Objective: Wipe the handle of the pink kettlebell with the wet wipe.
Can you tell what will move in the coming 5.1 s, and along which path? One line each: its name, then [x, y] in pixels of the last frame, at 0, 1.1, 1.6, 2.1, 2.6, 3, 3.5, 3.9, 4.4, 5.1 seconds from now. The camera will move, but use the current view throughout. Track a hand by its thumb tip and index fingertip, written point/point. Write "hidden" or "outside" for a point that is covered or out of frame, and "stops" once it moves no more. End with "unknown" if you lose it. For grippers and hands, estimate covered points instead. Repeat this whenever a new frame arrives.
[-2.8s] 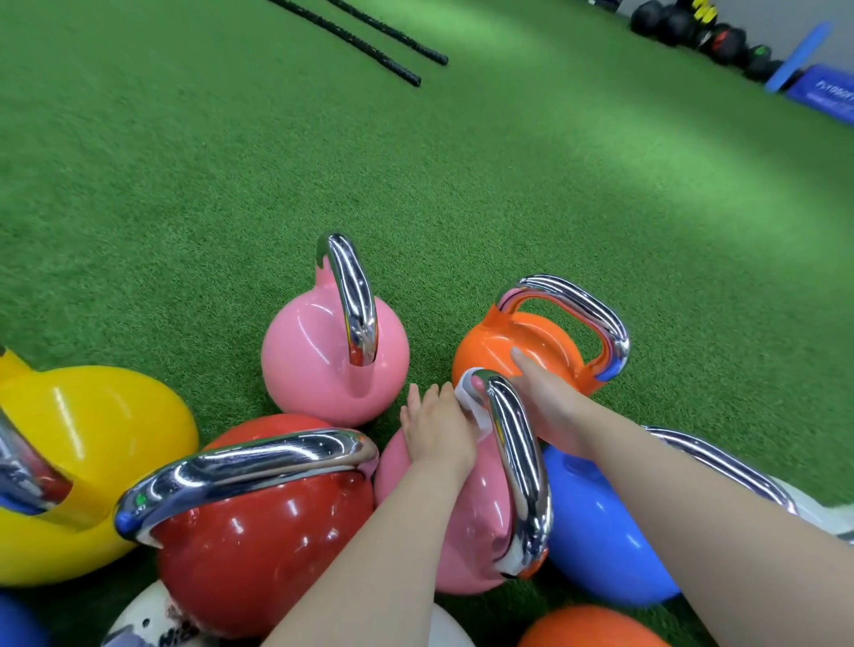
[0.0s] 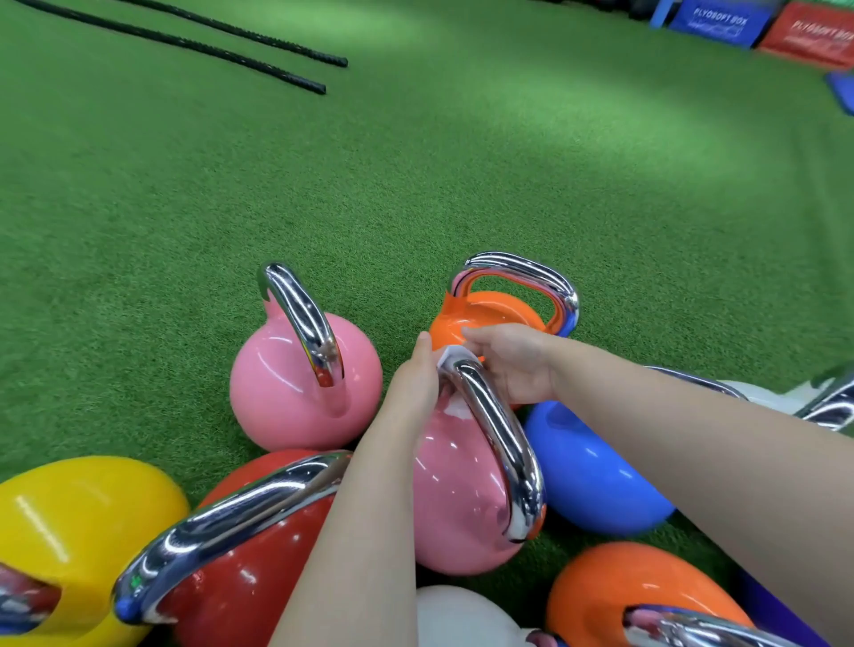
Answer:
white wet wipe: [451, 363] [453, 382] [455, 392] [497, 430] [475, 398] [513, 480] [524, 532] [518, 544] [500, 563] [510, 543]
left hand: [425, 327]/[466, 365] [446, 474]/[446, 423] [446, 471]/[445, 418] [455, 479]/[445, 421] [447, 478]/[447, 432] [515, 442]/[521, 426] [491, 542]/[521, 534] [484, 561]/[490, 550] [484, 579]/[493, 592] [483, 588]/[502, 581]
right hand: [449, 336]/[445, 355] [425, 379]/[437, 397] [433, 376]/[449, 382] [473, 408]/[494, 440] [458, 385]/[478, 387] [491, 470]/[494, 443] [499, 534]/[499, 511] [507, 556]/[496, 522] [518, 580]/[485, 536] [536, 570]/[512, 536]

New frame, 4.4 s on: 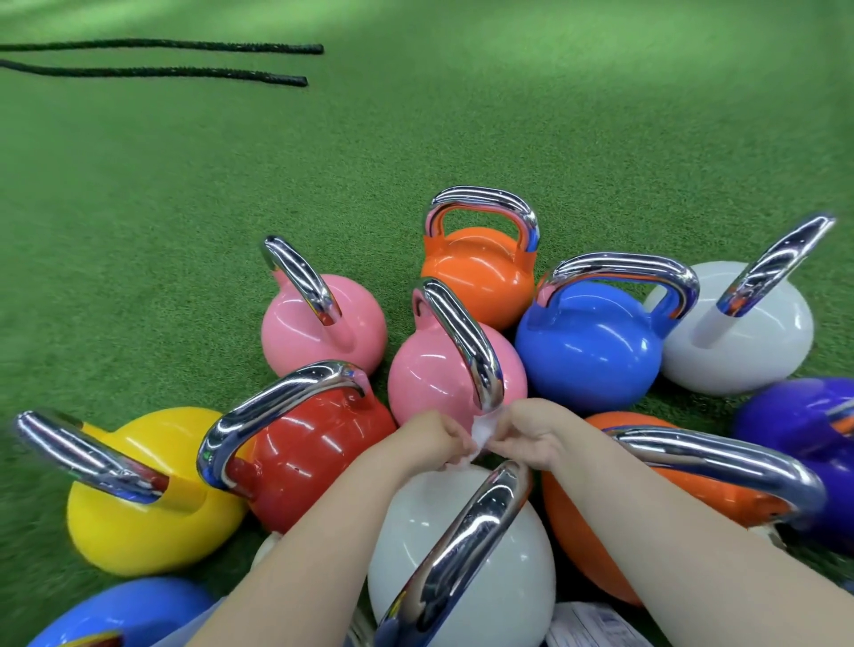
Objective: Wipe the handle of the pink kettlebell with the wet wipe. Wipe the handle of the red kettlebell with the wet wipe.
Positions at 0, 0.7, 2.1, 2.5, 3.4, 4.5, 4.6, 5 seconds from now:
white wet wipe: [482, 432] [487, 415] [487, 391] [471, 341] [503, 312] [323, 262] [315, 272] [317, 302]
left hand: [468, 443]/[477, 452] [467, 449]/[488, 447] [489, 397]/[475, 363] [455, 328]/[456, 343] [444, 268]/[440, 284] [280, 234]/[280, 249] [274, 246]/[273, 258] [282, 303]/[272, 310]
right hand: [498, 443]/[470, 416] [510, 431]/[486, 408] [507, 398]/[489, 372] [494, 340]/[495, 337] [541, 290]/[569, 274] [361, 245]/[343, 238] [351, 251]/[335, 248] [341, 280]/[328, 281]

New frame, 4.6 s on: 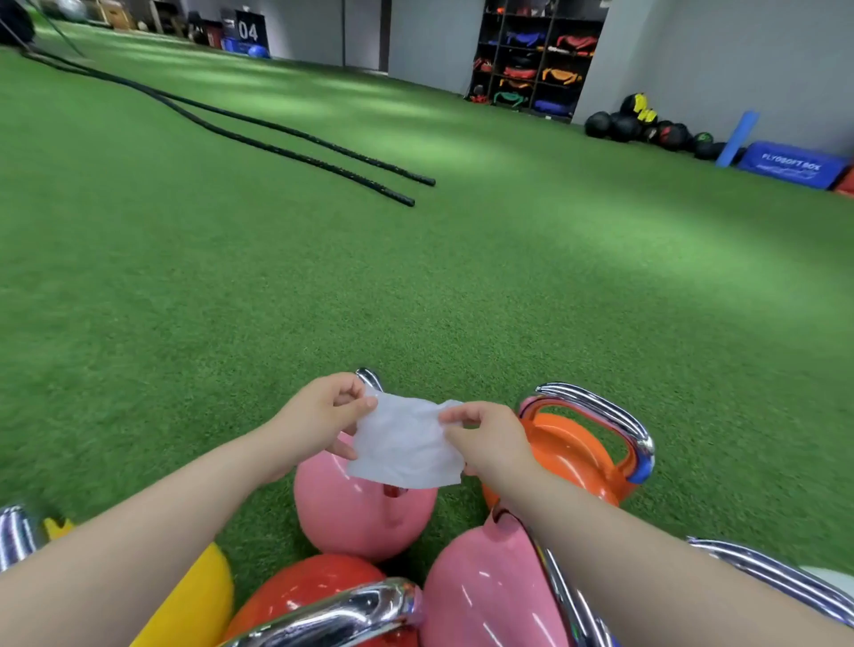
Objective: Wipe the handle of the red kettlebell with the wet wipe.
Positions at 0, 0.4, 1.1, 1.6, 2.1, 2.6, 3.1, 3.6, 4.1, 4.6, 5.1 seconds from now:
white wet wipe: [406, 440] [387, 465] [534, 466] [798, 524] [743, 573] [768, 610] [706, 556] [634, 560] [708, 575] [853, 634] [751, 590]
left hand: [375, 398]/[369, 412] [350, 453]/[338, 463] [516, 427]/[521, 441] [730, 496]/[749, 510] [684, 555]/[685, 564] [804, 540]/[769, 499] [691, 489]/[703, 537] [614, 507]/[651, 531] [732, 518]/[696, 528] [837, 599]/[791, 602] [757, 533]/[729, 532]
right hand: [451, 430]/[433, 416] [421, 447]/[404, 440] [548, 471]/[556, 473] [802, 505]/[837, 506] [748, 537]/[755, 554] [747, 566]/[742, 557] [826, 503]/[794, 549] [795, 499]/[772, 542] [783, 514]/[754, 542] [824, 513]/[786, 532] outside/[832, 570]

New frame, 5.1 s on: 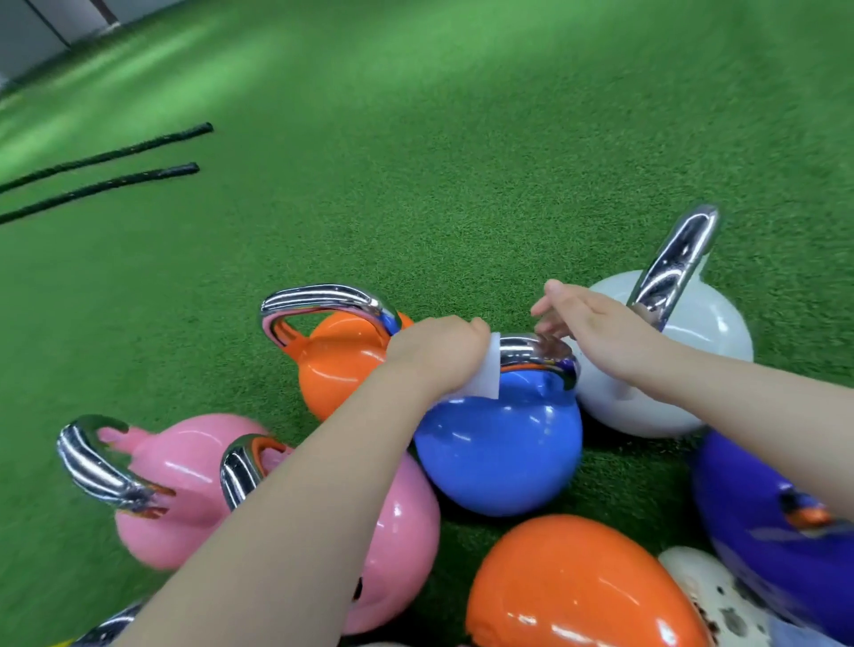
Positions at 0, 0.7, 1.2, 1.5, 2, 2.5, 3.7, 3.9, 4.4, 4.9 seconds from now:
white wet wipe: [483, 371] [560, 356] [459, 357] [561, 357] [613, 233] [718, 286] [663, 325] [601, 379] [528, 384] [516, 363]
left hand: [462, 321]/[456, 331] [564, 361]/[529, 344] [471, 380]/[443, 359] [562, 355]/[545, 304] [614, 208]/[627, 236] [673, 294]/[701, 257] [638, 355]/[668, 335] [595, 390]/[615, 375] [516, 359]/[459, 332] [499, 413]/[507, 433]
right hand: [544, 276]/[527, 310] [547, 300]/[526, 324] [560, 303]/[533, 315] [563, 303]/[534, 310] [742, 223]/[717, 229] [741, 272]/[721, 274] [674, 316]/[632, 315] [623, 317]/[602, 355] [523, 349]/[553, 337] [531, 324]/[529, 307]

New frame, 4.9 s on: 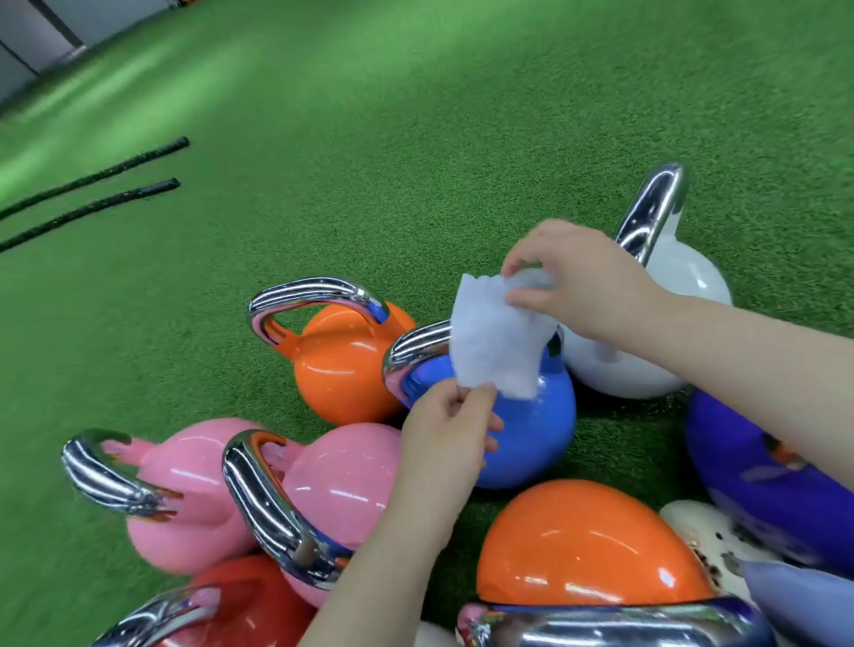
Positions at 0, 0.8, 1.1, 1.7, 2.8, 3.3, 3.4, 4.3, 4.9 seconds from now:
white wet wipe: [498, 334] [543, 347] [540, 371] [493, 320] [424, 337] [385, 385] [404, 401] [445, 413] [422, 391]
left hand: [485, 382]/[493, 400] [470, 420]/[484, 383] [470, 417]/[482, 373] [474, 427]/[481, 383] [386, 321]/[420, 347] [406, 391]/[421, 401] [419, 411]/[426, 419] [467, 418]/[443, 420] [447, 419]/[447, 395]
right hand: [510, 295]/[507, 279] [513, 341]/[523, 329] [524, 350]/[536, 343] [480, 318]/[475, 303] [450, 342]/[460, 328] [456, 399]/[445, 363] [458, 413]/[452, 384] [477, 416]/[456, 397] [444, 406]/[422, 384]

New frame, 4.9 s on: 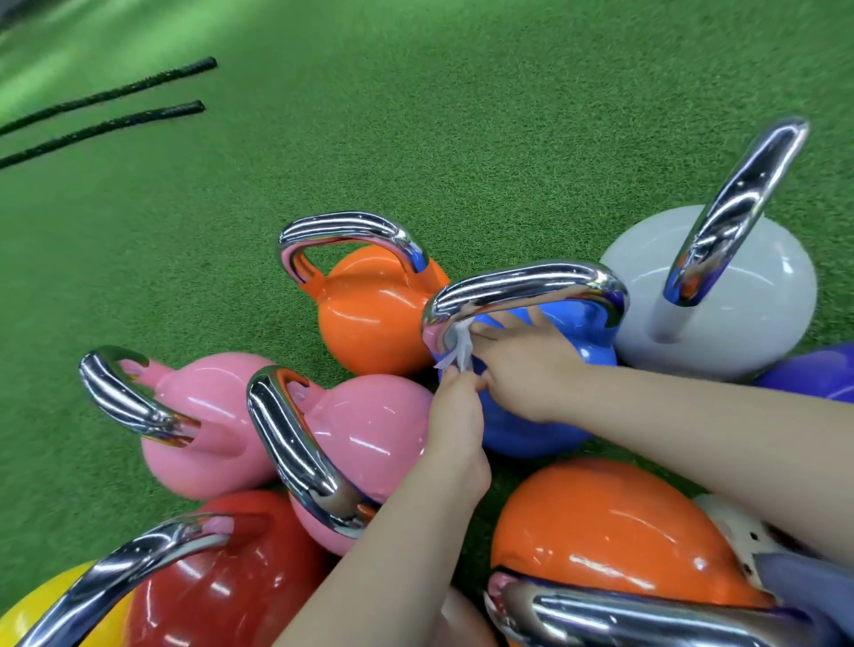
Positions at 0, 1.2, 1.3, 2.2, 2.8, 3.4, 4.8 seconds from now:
white wet wipe: [458, 348] [564, 338] [527, 339] outside outside [33, 591] [173, 540]
left hand: [483, 380]/[484, 355] [521, 378]/[503, 337] [515, 379]/[495, 335] outside outside outside [138, 601]/[137, 589]
right hand: [480, 366]/[457, 341] [554, 352]/[543, 340] [523, 355]/[505, 344] outside [19, 576]/[1, 595] [46, 533]/[18, 554] [169, 543]/[145, 491]

